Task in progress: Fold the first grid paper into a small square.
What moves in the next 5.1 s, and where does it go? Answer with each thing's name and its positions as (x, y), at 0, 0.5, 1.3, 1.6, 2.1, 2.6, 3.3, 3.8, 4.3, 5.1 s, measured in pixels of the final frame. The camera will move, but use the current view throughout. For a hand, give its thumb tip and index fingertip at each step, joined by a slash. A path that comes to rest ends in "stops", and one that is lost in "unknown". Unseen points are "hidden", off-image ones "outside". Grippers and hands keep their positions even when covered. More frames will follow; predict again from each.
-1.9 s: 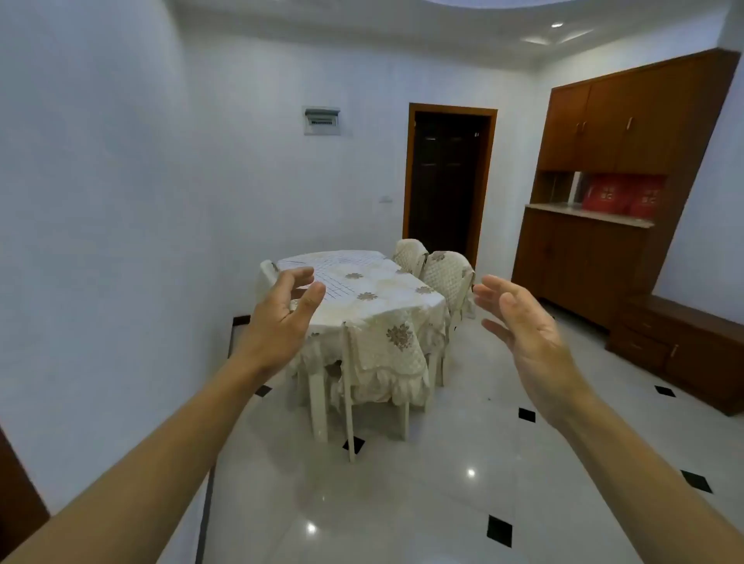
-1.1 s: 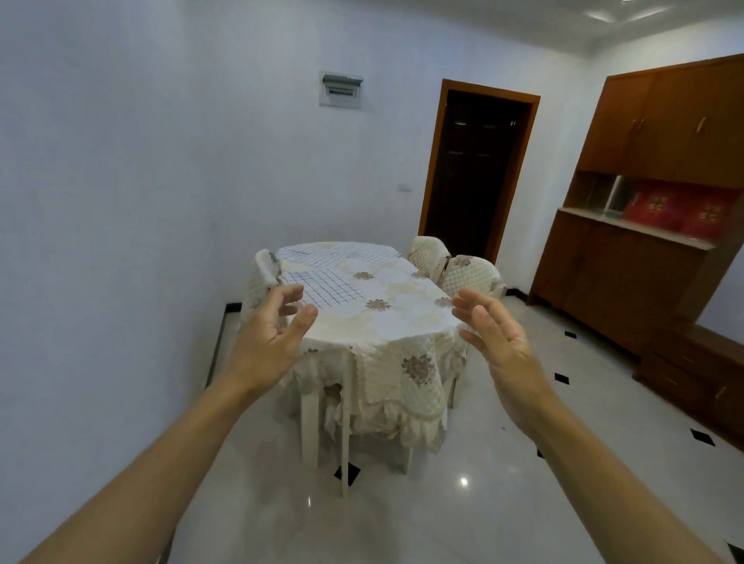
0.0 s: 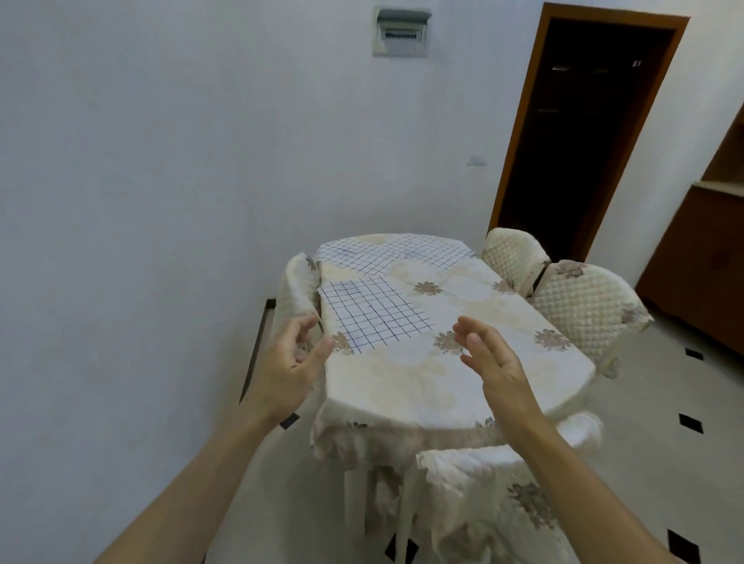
white grid paper: (373, 312) (373, 312) (373, 312) (373, 312) (373, 312) (373, 312) (372, 310) (371, 301) stops
left hand: (334, 336)/(322, 315) (330, 315)/(329, 304) (358, 294)/(353, 286) (352, 303)/(349, 299) (355, 332)/(351, 325) (358, 352)/(353, 344) (352, 351)/(353, 346) (360, 324)/(356, 321) (350, 316)/(351, 313) (343, 305)/(341, 310)
right hand: (468, 335)/(455, 320) (406, 300)/(404, 293) (404, 289)/(405, 286) (393, 299)/(397, 295) (378, 323)/(385, 320) (377, 351)/(384, 334) (379, 349)/(383, 340) (381, 334)/(378, 333) (376, 324)/(374, 318) (417, 332)/(415, 330)

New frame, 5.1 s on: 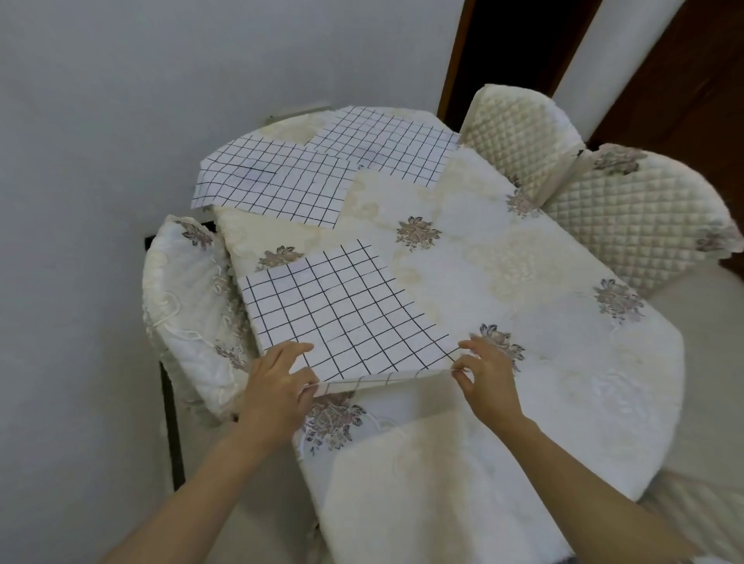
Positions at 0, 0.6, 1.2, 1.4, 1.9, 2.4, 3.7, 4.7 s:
white grid paper: (343, 320) (431, 378) (432, 396) (427, 397) (422, 361) (422, 339) (417, 340) (416, 344)
left hand: (313, 385)/(310, 390) (386, 426)/(387, 425) (340, 452)/(337, 454) (331, 446)/(327, 446) (342, 322)/(341, 326) (354, 283)/(354, 284) (384, 380)/(381, 336) (340, 368)/(339, 328)
right hand: (456, 376)/(455, 377) (554, 478)/(559, 485) (529, 463)/(531, 467) (524, 457)/(523, 460) (528, 376)/(527, 379) (524, 325)/(523, 327) (411, 374)/(427, 331) (483, 413)/(499, 393)

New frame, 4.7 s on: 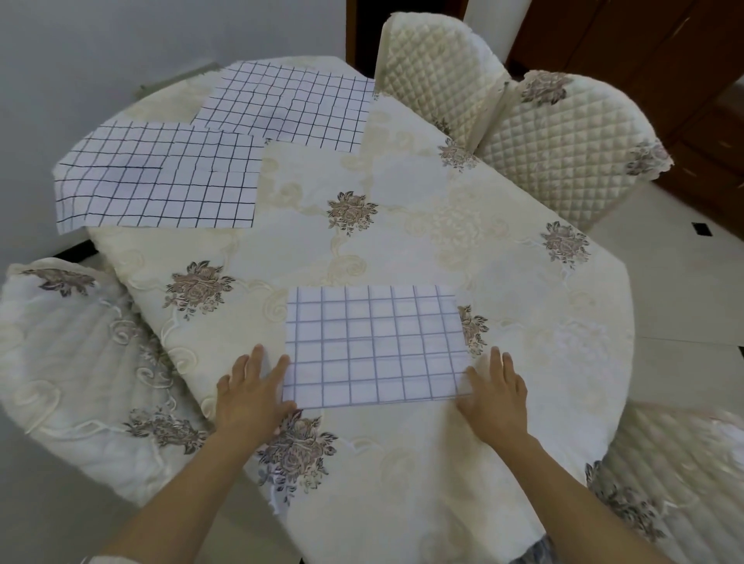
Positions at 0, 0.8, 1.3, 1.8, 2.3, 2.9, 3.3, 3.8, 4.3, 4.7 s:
white grid paper: (374, 345) (377, 348) (375, 346) (378, 348) (410, 383) (435, 395) (442, 405) (451, 387) (463, 374) (448, 379)
left hand: (296, 396)/(284, 350) (300, 432)/(291, 389) (306, 405)/(305, 373) (327, 403)/(326, 398) (422, 462)/(417, 456) (361, 479)/(361, 460) (363, 458)/(368, 452) (381, 404)/(384, 405) (419, 378)/(394, 366) (384, 380)/(378, 386)
right hand: (458, 398)/(469, 372) (470, 405)/(470, 393) (433, 409)/(446, 387) (399, 408)/(418, 360) (439, 440)/(430, 433) (462, 448)/(458, 441) (469, 474)/(474, 456) (484, 452)/(484, 453) (490, 441)/(489, 454) (489, 438)/(488, 452)

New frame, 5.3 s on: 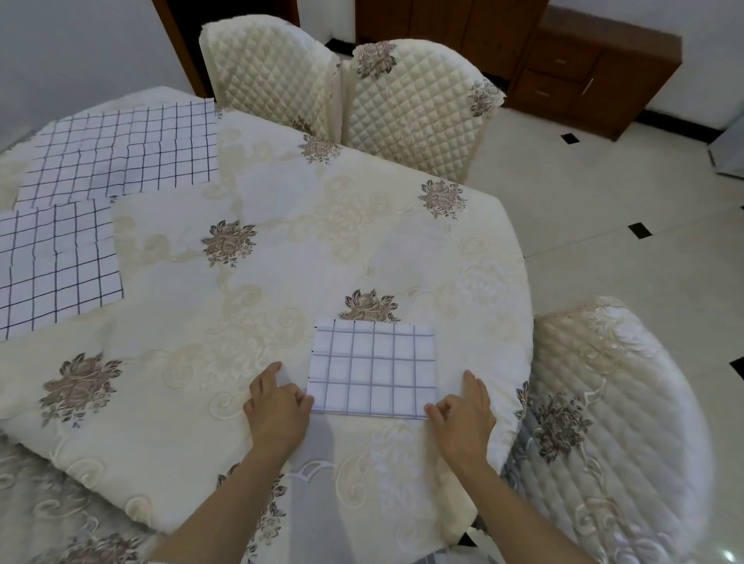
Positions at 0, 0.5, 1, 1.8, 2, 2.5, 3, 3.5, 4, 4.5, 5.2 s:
white grid paper: (372, 370) (372, 369) (372, 368) (372, 367) (372, 366) (372, 365) (330, 385) (315, 426) (312, 441) (301, 425) (297, 420)
left hand: (309, 394)/(306, 408) (323, 412)/(321, 389) (331, 417)/(310, 378) (366, 418)/(371, 381) (367, 412)/(372, 384) (360, 418)/(369, 412) (322, 447)/(320, 448) (268, 479)/(278, 475) (269, 493)/(273, 489) (269, 495)/(270, 489) (266, 467)/(263, 493)
right hand: (428, 404)/(435, 420) (406, 410)/(408, 382) (399, 411)/(416, 376) (432, 407)/(427, 369) (431, 406)/(427, 368) (414, 422)/(422, 371) (374, 431)/(375, 432) (386, 454)/(360, 429) (366, 443)/(351, 434) (360, 427)/(357, 432) (346, 410)/(358, 419)

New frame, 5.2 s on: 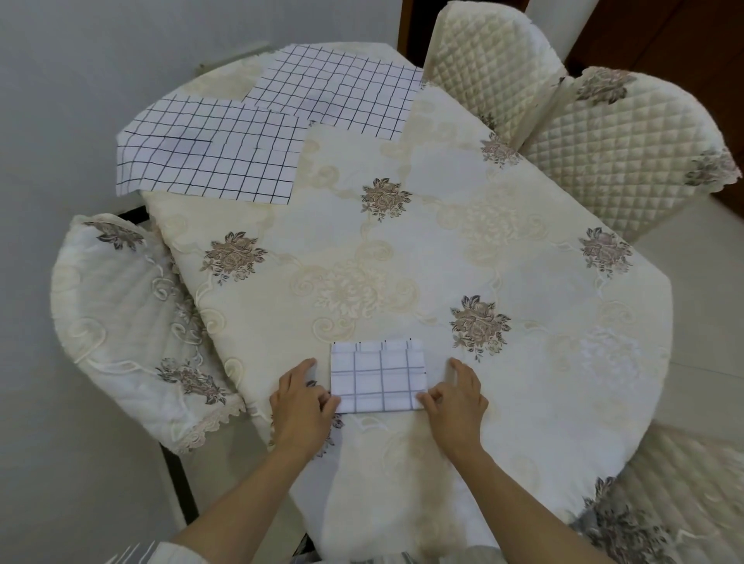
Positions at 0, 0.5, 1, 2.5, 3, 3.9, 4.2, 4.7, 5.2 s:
white grid paper: (378, 376) (376, 375) (380, 373) (369, 371) (378, 372) (388, 371) (386, 368) (393, 365) (468, 406)
left hand: (338, 397)/(328, 417) (342, 411)/(328, 418) (335, 397)/(328, 413) (345, 397)/(337, 338) (338, 398)/(331, 335) (345, 404)/(346, 357) (334, 405)/(343, 384) (351, 370)/(351, 372) (415, 374)/(416, 379)
right hand: (422, 393)/(429, 407) (415, 390)/(425, 406) (421, 397)/(429, 407) (371, 392)/(385, 337) (412, 393)/(425, 337) (403, 411)/(409, 346) (395, 408)/(408, 347) (420, 380)/(416, 384) (511, 413)/(510, 420)

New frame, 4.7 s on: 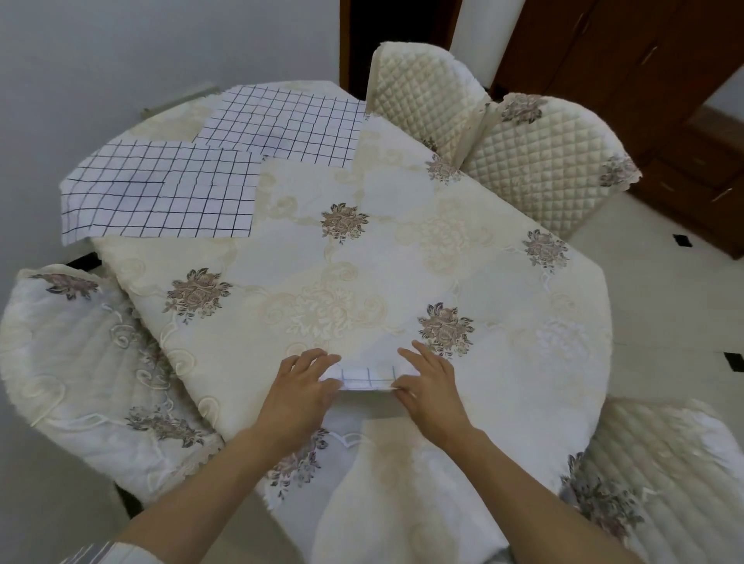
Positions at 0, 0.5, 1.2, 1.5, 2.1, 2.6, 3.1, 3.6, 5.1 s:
white grid paper: (370, 379) (444, 405) outside outside outside outside outside outside (609, 250)
left hand: (330, 390)/(330, 392) (391, 382)/(393, 387) outside outside outside outside outside outside/(697, 188) (612, 287)/(625, 286)
right hand: (397, 389)/(394, 393) (482, 404)/(482, 410) outside outside outside outside outside outside (589, 222)/(587, 224)

